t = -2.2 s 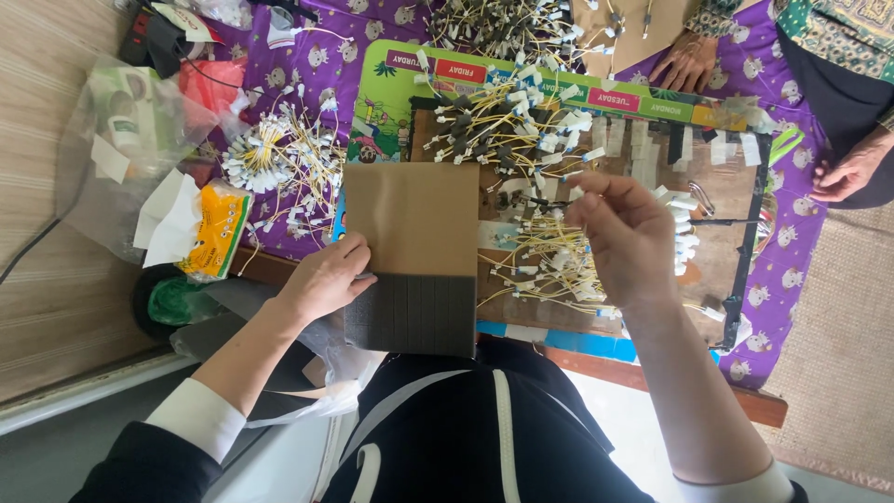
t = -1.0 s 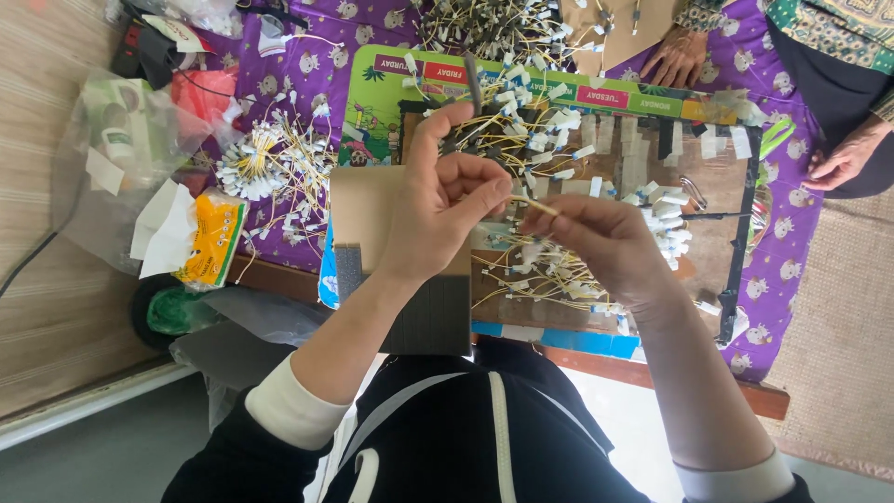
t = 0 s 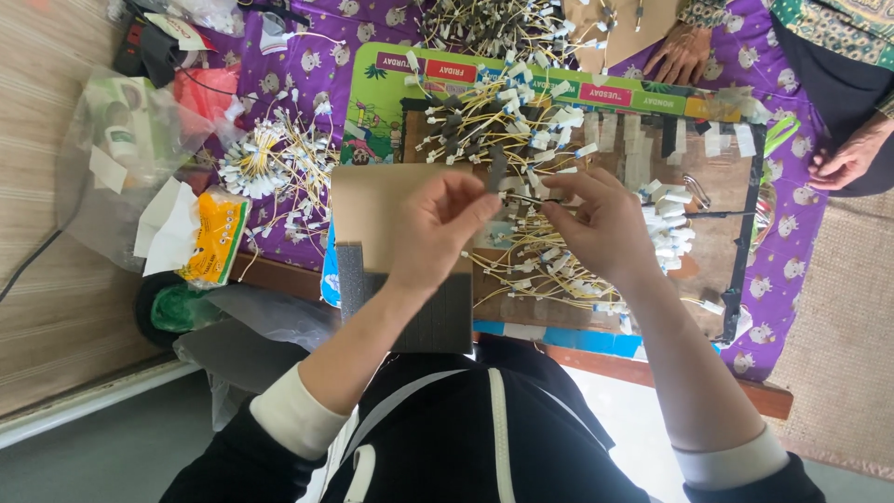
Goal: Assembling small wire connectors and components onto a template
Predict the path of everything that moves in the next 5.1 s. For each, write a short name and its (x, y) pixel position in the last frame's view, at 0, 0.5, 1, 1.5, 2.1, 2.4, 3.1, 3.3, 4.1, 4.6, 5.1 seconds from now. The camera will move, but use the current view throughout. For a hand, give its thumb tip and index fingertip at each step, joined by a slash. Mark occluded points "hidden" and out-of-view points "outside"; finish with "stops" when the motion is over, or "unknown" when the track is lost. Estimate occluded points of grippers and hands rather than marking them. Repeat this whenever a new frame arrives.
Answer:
yellow wire with white connectors: (534, 200) (540, 204) (543, 206) (544, 209) (545, 225) (544, 233) (525, 224) (519, 169) hidden hidden hidden
yellow wire with white connectors: hidden hidden hidden hidden hidden hidden hidden hidden (555, 244) (520, 189) (532, 201)
dark gray foam strip: (496, 169) (530, 211) (541, 206) (538, 203) (539, 222) (534, 228) (520, 224) hidden hidden hidden hidden
dark gray foam strip: hidden hidden hidden hidden hidden hidden hidden hidden (360, 265) (394, 245) (525, 213)
left hand: (498, 208)/(489, 195) (539, 222)/(520, 228) (541, 203)/(521, 227) (499, 174)/(550, 221) (542, 230)/(533, 180) (513, 199)/(533, 169) (518, 233)/(538, 218) (487, 167)/(499, 142) (358, 280)/(359, 262) (392, 254)/(383, 250) (525, 227)/(510, 225)
right hand: (549, 205)/(543, 183) (558, 216)/(545, 204) (558, 220)/(548, 205) (563, 220)/(561, 219) (560, 237)/(557, 234) (553, 245)/(549, 242) (543, 221)/(520, 218) (597, 211)/(570, 200) (559, 250)/(551, 245) (551, 200)/(533, 196) (550, 210)/(543, 164)

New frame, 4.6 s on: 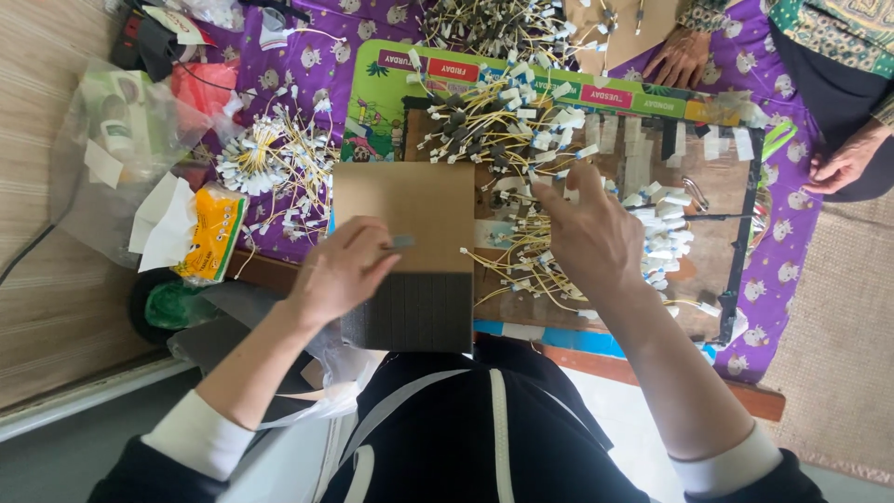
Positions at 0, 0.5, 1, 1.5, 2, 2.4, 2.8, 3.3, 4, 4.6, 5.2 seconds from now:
yellow wire with white connectors: (528, 190) (539, 202) (541, 201) (549, 199) (549, 223) (557, 230) (514, 150) hidden hidden hidden hidden
yellow wire with white connectors: hidden hidden hidden hidden hidden hidden hidden (497, 254) (534, 201) (541, 200) (542, 198)
dark gray foam strip: (400, 243) (532, 214) (538, 204) (545, 202) (544, 226) (550, 228) hidden hidden hidden hidden hidden
dark gray foam strip: hidden (352, 250) (352, 250) (352, 250) (352, 250) (352, 250) (352, 250) (351, 255) (369, 244) (535, 215) (535, 208)
left hand: (397, 253)/(388, 248) (532, 228)/(517, 226) (540, 208)/(521, 219) (517, 191)/(556, 226) (555, 245)/(550, 196) (528, 212)/(546, 177) (502, 147)/(500, 132) (348, 274)/(359, 241) (389, 255)/(366, 250) (529, 233)/(517, 226) (531, 226)/(519, 221)
right hand: (559, 201)/(540, 197) (558, 212)/(551, 165) (558, 210)/(551, 180) (567, 199)/(565, 197) (566, 227)/(562, 229) (570, 235)/(567, 237) (580, 207)/(578, 190) (487, 264)/(491, 264) (538, 204)/(537, 208) (553, 207)/(550, 188) (555, 205)/(550, 187)

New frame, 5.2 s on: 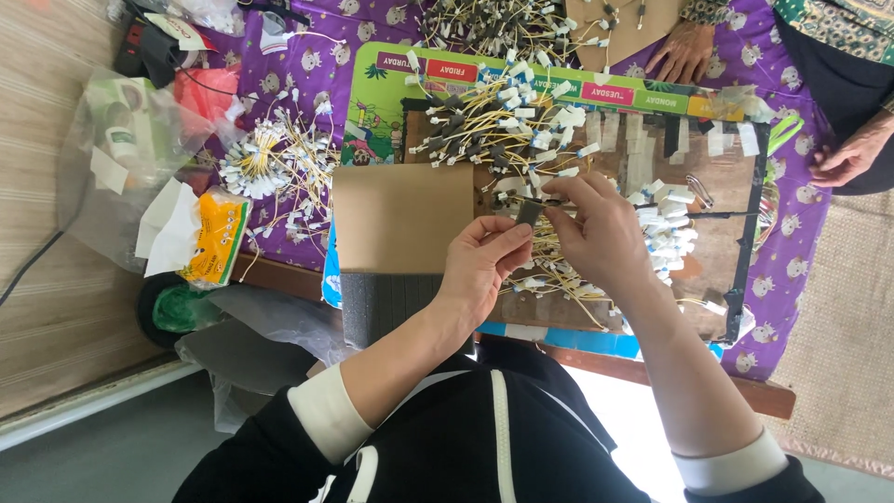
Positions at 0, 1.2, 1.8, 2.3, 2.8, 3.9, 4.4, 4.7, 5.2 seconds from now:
yellow wire with white connectors: (536, 201) (548, 234) (546, 252) (498, 119) hidden hidden hidden hidden hidden
yellow wire with white connectors: hidden hidden hidden hidden (580, 289) (537, 202) (540, 199) (543, 196) (559, 223)
dark gray foam strip: (528, 214) (546, 254) (551, 262) hidden hidden hidden hidden hidden hidden
dark gray foam strip: hidden hidden hidden hidden hidden (528, 212) (537, 202) (533, 203) (553, 238)
left hand: (527, 229)/(515, 224) (545, 252)/(556, 219) (541, 272)/(554, 201) (487, 137)/(500, 112) (460, 304)/(471, 271) (524, 225)/(517, 220) (540, 204)/(523, 209) (538, 216)/(539, 245) (555, 244)/(561, 213)
right hand: (550, 208)/(545, 190) (560, 233)/(553, 239) (562, 259)/(558, 263) (592, 299)/(591, 302) (588, 291)/(576, 286) (547, 207)/(546, 187) (550, 207)/(546, 202) (557, 199)/(550, 198) (573, 222)/(570, 224)

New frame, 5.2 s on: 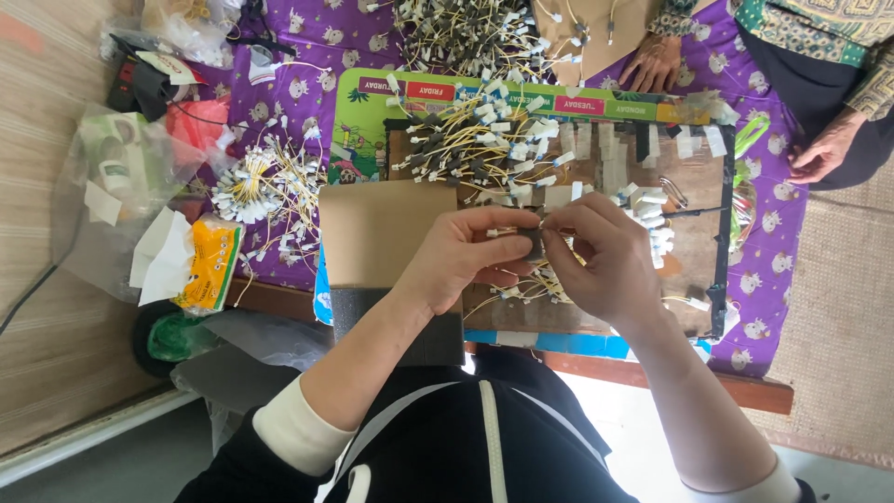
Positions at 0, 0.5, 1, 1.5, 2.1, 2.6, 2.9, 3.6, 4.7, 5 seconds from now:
yellow wire with white connectors: (534, 229) (542, 237) (543, 260) (483, 134) hidden hidden hidden hidden hidden hidden
yellow wire with white connectors: hidden hidden hidden hidden (493, 277) (516, 210) (512, 213) (519, 215) (528, 200) (536, 225)
dark gray foam strip: (529, 243) (533, 235) (543, 262) hidden hidden hidden hidden hidden hidden hidden
dark gray foam strip: hidden hidden hidden hidden hidden hidden (434, 311) (510, 226) (521, 215) (532, 211)
left hand: (530, 248)/(536, 220) (517, 228)/(530, 206) (545, 272)/(571, 246) (470, 136)/(472, 118) (437, 314)/(452, 289) (431, 315)/(434, 303) (433, 320)/(427, 301) (510, 241)/(502, 235) (499, 223)/(535, 275) (483, 176)/(535, 208)
right hand: (548, 227)/(544, 229) (550, 247)/(548, 248) (556, 267)/(549, 277) (575, 234)/(564, 225) (494, 281)/(498, 274) (530, 217)/(524, 209) (522, 214)/(519, 216) (530, 222)/(526, 214) (538, 209)/(537, 202) (550, 228)/(541, 229)

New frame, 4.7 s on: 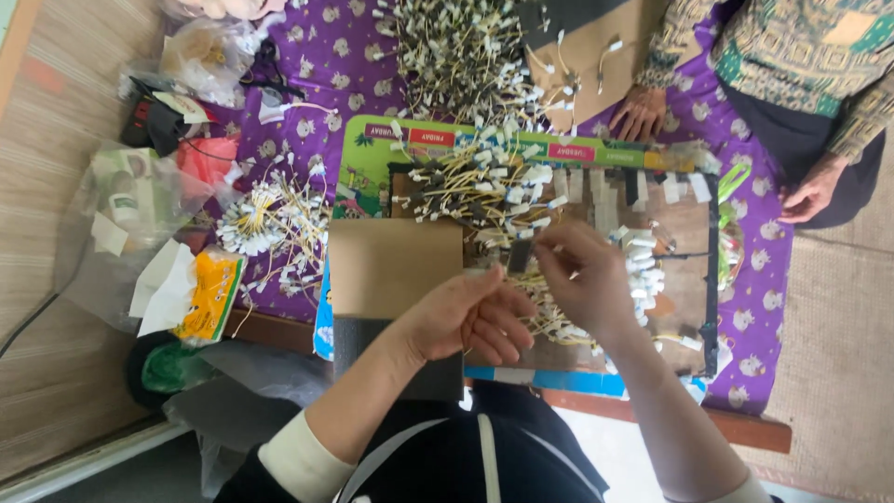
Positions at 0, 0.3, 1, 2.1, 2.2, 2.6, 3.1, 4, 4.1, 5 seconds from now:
yellow wire with white connectors: (525, 242) (533, 266) (528, 279) hidden hidden hidden hidden hidden hidden hidden
yellow wire with white connectors: hidden hidden hidden (488, 313) (496, 311) (502, 255) (513, 256) (519, 244) (517, 246) (520, 286)
dark gray foam strip: (518, 256) (529, 254) (526, 276) hidden hidden hidden hidden hidden hidden hidden
dark gray foam strip: hidden hidden hidden hidden hidden (427, 349) (494, 292) (514, 248) (513, 250) (515, 282)
left hand: (498, 264)/(532, 313) (484, 221)/(532, 250) (503, 250)/(525, 237) (430, 327)/(439, 315) (425, 344)/(440, 322) (420, 353)/(426, 340) (494, 307)/(481, 300) (510, 249)/(497, 265) (516, 243)/(497, 259) (522, 293)/(508, 246)
right hand: (535, 250)/(533, 244) (546, 269)/(537, 271) (544, 290)/(538, 291) (487, 319)/(494, 320) (494, 316)/(493, 314) (503, 262)/(501, 262) (521, 262)/(512, 253) (523, 255)/(518, 239) (525, 254)/(521, 248) (536, 296)/(530, 293)

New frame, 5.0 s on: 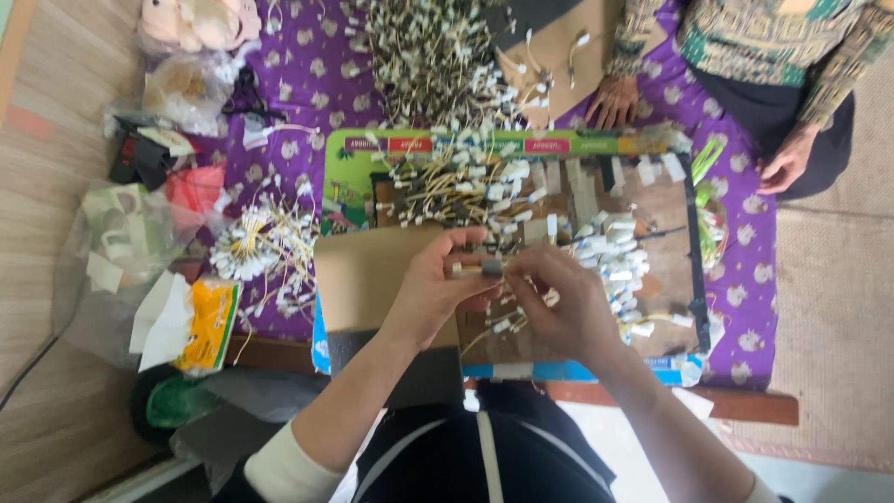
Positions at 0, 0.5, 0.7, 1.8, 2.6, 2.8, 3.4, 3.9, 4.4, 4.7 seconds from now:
yellow wire with white connectors: hidden hidden hidden (495, 312) (490, 238) (488, 239) (491, 238) (493, 236) (502, 265) (504, 272)
dark gray foam strip: (492, 267) (500, 275) (503, 282) hidden hidden hidden hidden hidden hidden hidden
dark gray foam strip: hidden hidden hidden hidden (464, 295) (475, 256) (487, 241) (487, 227) (497, 260) (498, 266)
left hand: (499, 275)/(484, 234) (500, 293)/(501, 229) (506, 290)/(521, 244) (437, 360)/(449, 353) (468, 309)/(461, 310) (479, 276)/(474, 262) (489, 239)/(482, 253) (450, 220)/(498, 246) (508, 279)/(499, 236) (465, 232)/(493, 232)
right hand: (513, 278)/(506, 275) (516, 276)/(514, 296) (512, 281)/(512, 305) (517, 328)/(498, 325) (496, 243)/(496, 239) (498, 246)/(494, 230) (503, 243)/(494, 232) (506, 241)/(503, 240) (516, 274)/(511, 272) (518, 279)/(509, 275)

